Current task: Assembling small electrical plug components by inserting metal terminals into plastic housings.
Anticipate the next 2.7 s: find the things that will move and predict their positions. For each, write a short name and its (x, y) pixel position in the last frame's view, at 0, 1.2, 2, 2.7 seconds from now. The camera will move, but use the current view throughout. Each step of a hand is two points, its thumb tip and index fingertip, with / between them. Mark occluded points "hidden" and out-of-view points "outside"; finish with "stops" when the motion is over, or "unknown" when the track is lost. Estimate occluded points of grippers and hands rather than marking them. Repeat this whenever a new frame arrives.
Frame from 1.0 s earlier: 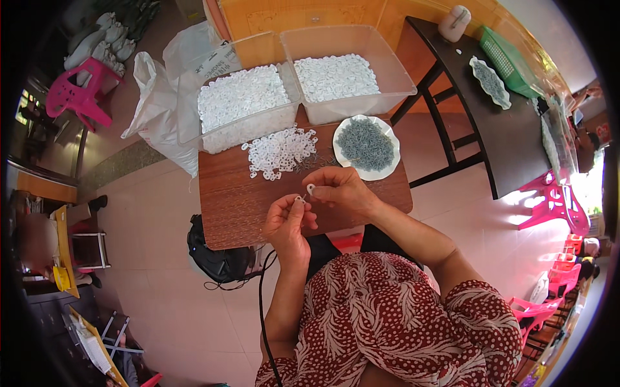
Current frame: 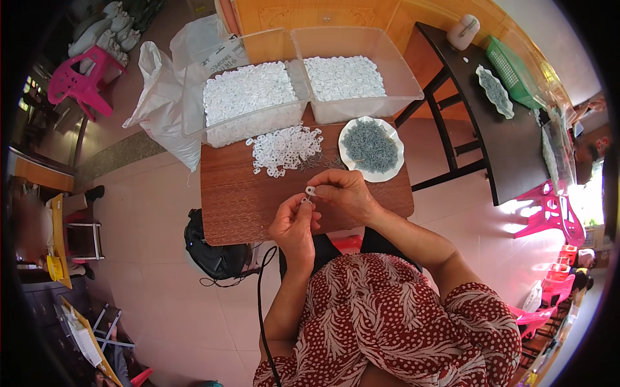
small white plastic housing: (310, 191) (305, 201) stops
right hand: (316, 190)/(311, 187) (311, 210)/(304, 193) (309, 212)/(305, 196) (313, 204)/(305, 199)

